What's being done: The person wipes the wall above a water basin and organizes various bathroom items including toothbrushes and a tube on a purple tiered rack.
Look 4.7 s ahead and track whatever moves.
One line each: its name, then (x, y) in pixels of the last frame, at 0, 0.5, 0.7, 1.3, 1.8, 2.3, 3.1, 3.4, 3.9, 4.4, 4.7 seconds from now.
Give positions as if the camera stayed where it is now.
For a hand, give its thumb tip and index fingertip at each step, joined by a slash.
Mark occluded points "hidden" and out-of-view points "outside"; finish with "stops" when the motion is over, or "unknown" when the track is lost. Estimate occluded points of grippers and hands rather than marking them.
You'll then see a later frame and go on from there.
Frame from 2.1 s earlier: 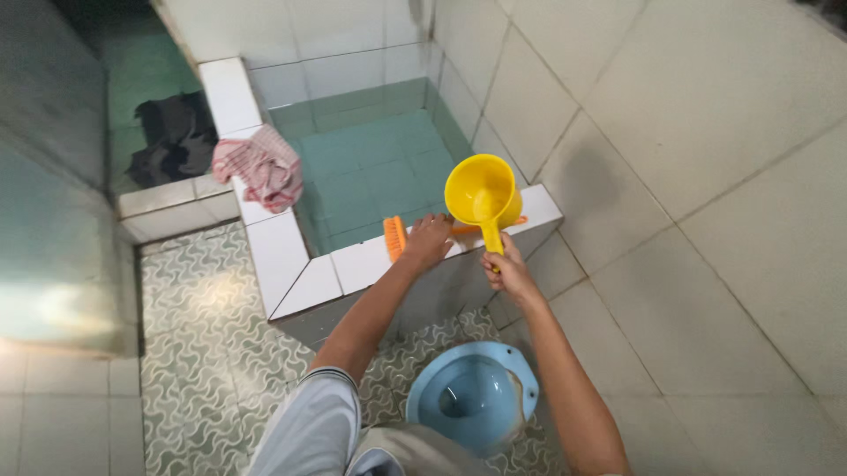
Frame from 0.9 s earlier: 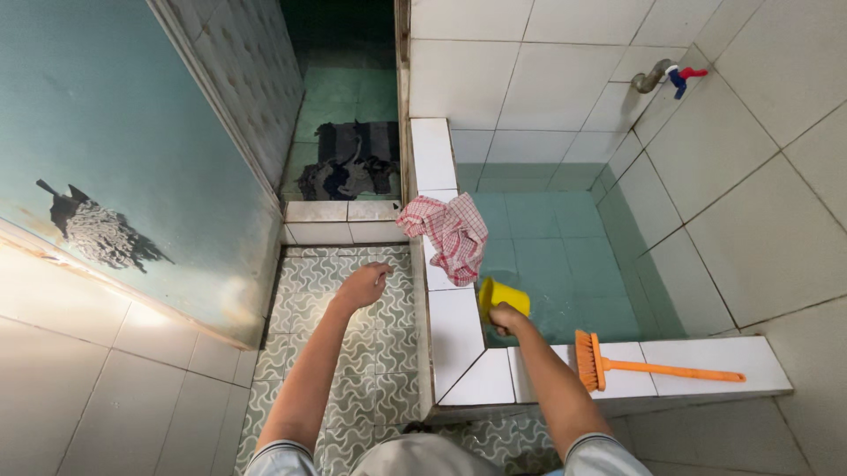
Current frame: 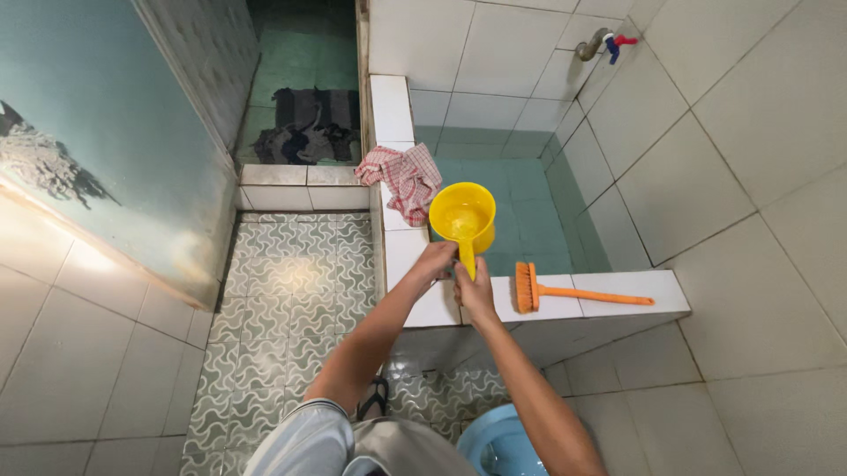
yellow plastic water dipper: (463, 221) (488, 280) (482, 298) (369, 363) outside outside (275, 468) (138, 414) outside outside outside
left hand: (457, 243)/(465, 250) (490, 306)/(484, 316) (482, 321)/(479, 329) (386, 378)/(386, 379) outside (36, 460)/(57, 454) (284, 457)/(286, 473) (172, 436)/(185, 438) outside outside outside
right hand: (459, 264)/(462, 267) (478, 320)/(485, 307) (470, 338)/(478, 322) (383, 410)/(386, 413) outside outside (274, 469)/outside (175, 450)/(182, 448) outside outside outside

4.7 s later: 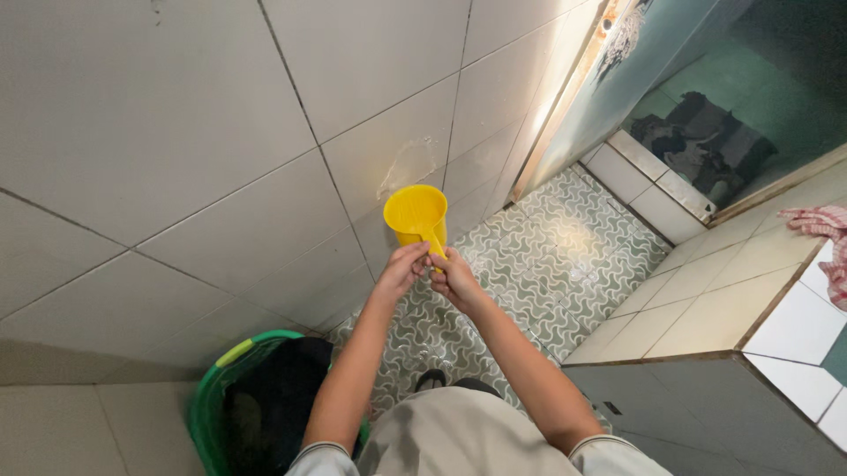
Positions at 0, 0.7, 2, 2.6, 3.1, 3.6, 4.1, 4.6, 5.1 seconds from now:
yellow plastic water dipper: (417, 219) (525, 236) (541, 163) (500, 252) (477, 155) (494, 269) (493, 206) (497, 252) (768, 299)
left hand: (425, 245)/(430, 251) (516, 247)/(513, 251) (535, 183)/(536, 191) (511, 254)/(495, 270) (465, 183)/(475, 187) (497, 272)/(503, 281) (477, 223)/(491, 223) (484, 265)/(497, 267) (704, 332)/(710, 337)
right hand: (435, 255)/(435, 257) (511, 257)/(512, 260) (529, 202)/(533, 201) (500, 267)/(497, 277) (468, 208)/(474, 200) (489, 288)/(485, 290) (470, 245)/(478, 237) (482, 287)/(488, 284) (701, 359)/(702, 359)

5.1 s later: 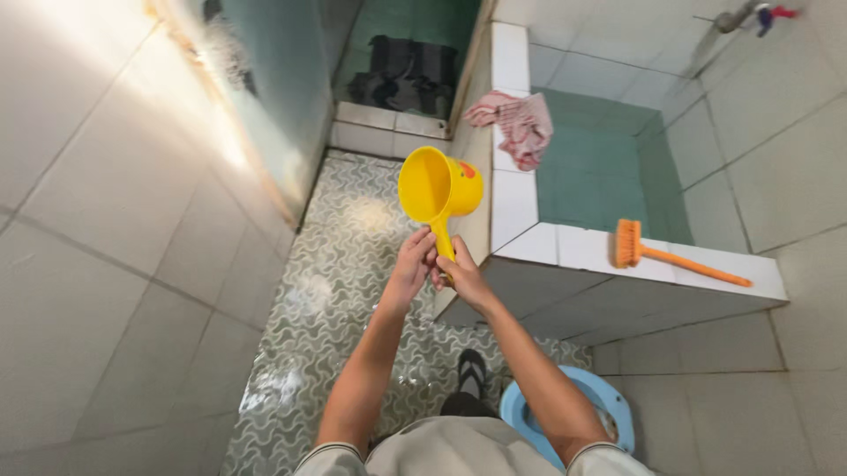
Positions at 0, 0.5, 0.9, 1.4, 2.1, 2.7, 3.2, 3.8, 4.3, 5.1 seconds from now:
yellow plastic water dipper: (439, 189) (599, 153) (577, 196) (585, 176) (507, 161) (357, 301) (152, 250) (330, 335) (217, 200) (264, 283)
left hand: (430, 239)/(438, 238) (526, 189)/(530, 181) (505, 187)/(508, 178) (506, 189)/(508, 182) (475, 208)/(488, 211) (358, 296)/(352, 315) (187, 277)/(198, 276) (328, 329)/(324, 346) (235, 219)/(242, 221) (257, 300)/(270, 293)
right hand: (442, 258)/(444, 257) (579, 189)/(584, 182) (558, 212)/(558, 213) (577, 172)/(577, 178) (511, 208)/(508, 215) (348, 306)/(349, 318) (196, 290)/(201, 292) (319, 342)/(317, 346) (236, 238)/(241, 235) (258, 323)/(261, 314)

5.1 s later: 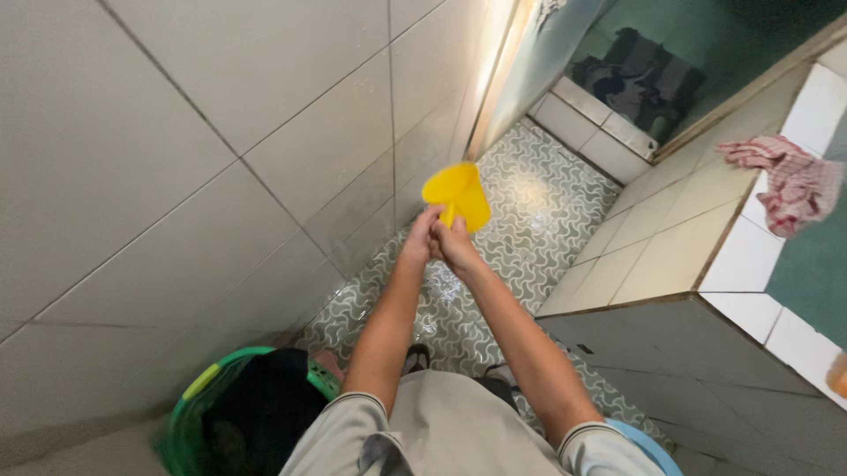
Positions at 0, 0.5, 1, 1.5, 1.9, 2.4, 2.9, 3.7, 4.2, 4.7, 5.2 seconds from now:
yellow plastic water dipper: (457, 196) (397, 227) (383, 161) (489, 232) (720, 257) outside outside outside outside (681, 214) (513, 275)
left hand: (441, 205)/(452, 206) (398, 232)/(403, 238) (374, 189)/(383, 194) (478, 249)/(483, 254) (672, 295)/(679, 296) (782, 301)/(794, 295) (732, 263)/(741, 258) (738, 265)/(745, 259) (821, 260)/(821, 260) (657, 241)/(661, 245) (511, 278)/(509, 292)
right hand: (436, 224)/(441, 219) (397, 250)/(395, 250) (375, 212)/(380, 203) (477, 271)/(483, 268) (664, 321)/(676, 317) outside (818, 344)/(811, 350) outside outside (697, 265)/(686, 269) (516, 279)/(506, 290)

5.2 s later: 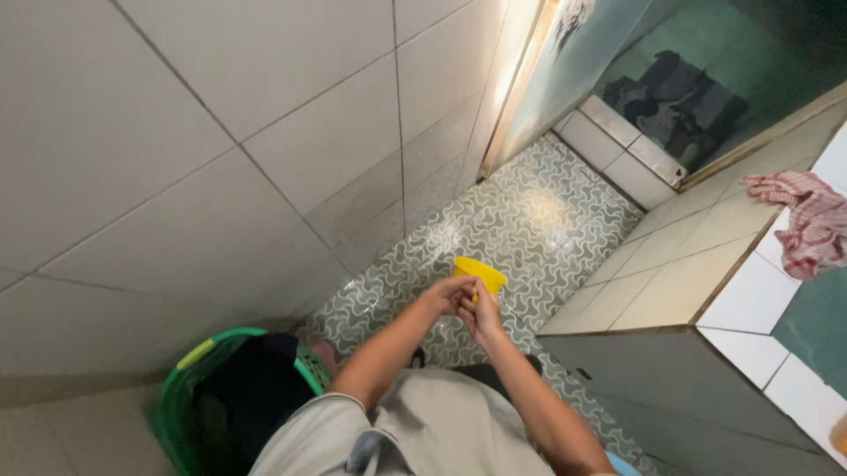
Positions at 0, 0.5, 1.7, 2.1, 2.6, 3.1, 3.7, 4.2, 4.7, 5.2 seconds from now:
yellow plastic water dipper: (479, 275) (414, 182) (360, 218) (428, 234) (441, 138) (448, 254) (403, 183) (403, 194) (417, 214) (415, 121)
left hand: (479, 279)/(474, 292) (423, 214)/(430, 216) (381, 228)/(380, 236) (439, 232)/(435, 241) (457, 152)/(451, 160) (465, 230)/(449, 241) (420, 188)/(417, 200) (413, 202)/(416, 212) (429, 220)/(419, 232) (431, 153)/(431, 157)
right hand: (480, 279)/(469, 289) (428, 219)/(428, 227) (389, 230)/(388, 240) (432, 237)/(431, 252) (460, 164)/(459, 173) (447, 230)/(448, 241) (424, 200)/(421, 207) (416, 212)/(416, 218) (432, 234)/(432, 241) (443, 171)/(441, 172)

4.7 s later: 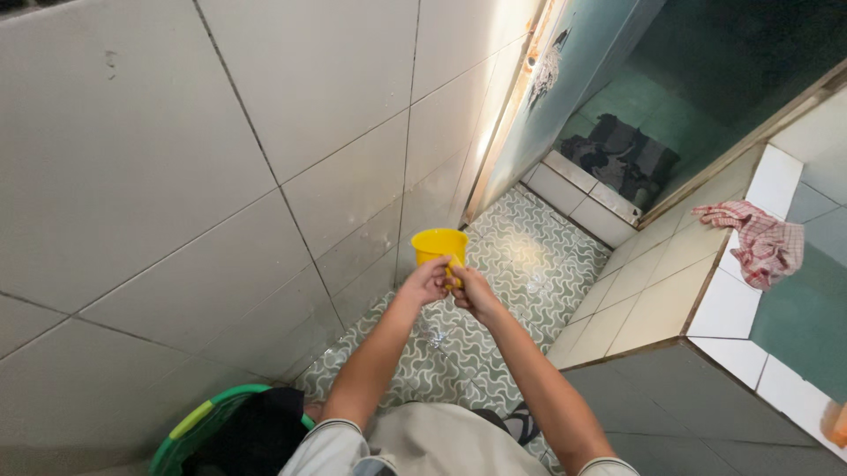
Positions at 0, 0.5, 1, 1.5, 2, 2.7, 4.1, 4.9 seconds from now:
yellow plastic water dipper: (439, 250) (444, 163) (564, 242) (793, 322) (796, 338) (780, 318) (780, 318) hidden
red and white checkered cloth: (758, 241) (758, 241) (758, 241) (758, 241) (758, 241) (779, 256) (511, 190) (187, 261)
left hand: (449, 255)/(440, 268) (456, 192)/(454, 196) (570, 266)/(561, 268) (760, 344)/(755, 350) (770, 354)/(748, 359) (762, 261)/(779, 256) (443, 205)/(450, 204) (110, 381)/(30, 381)
right hand: (456, 268)/(456, 276) (473, 208)/(470, 208) (591, 282)/(586, 288) (763, 368)/(755, 363) (783, 397)/(765, 399) outside (596, 130)/(602, 106) (213, 240)/(159, 197)

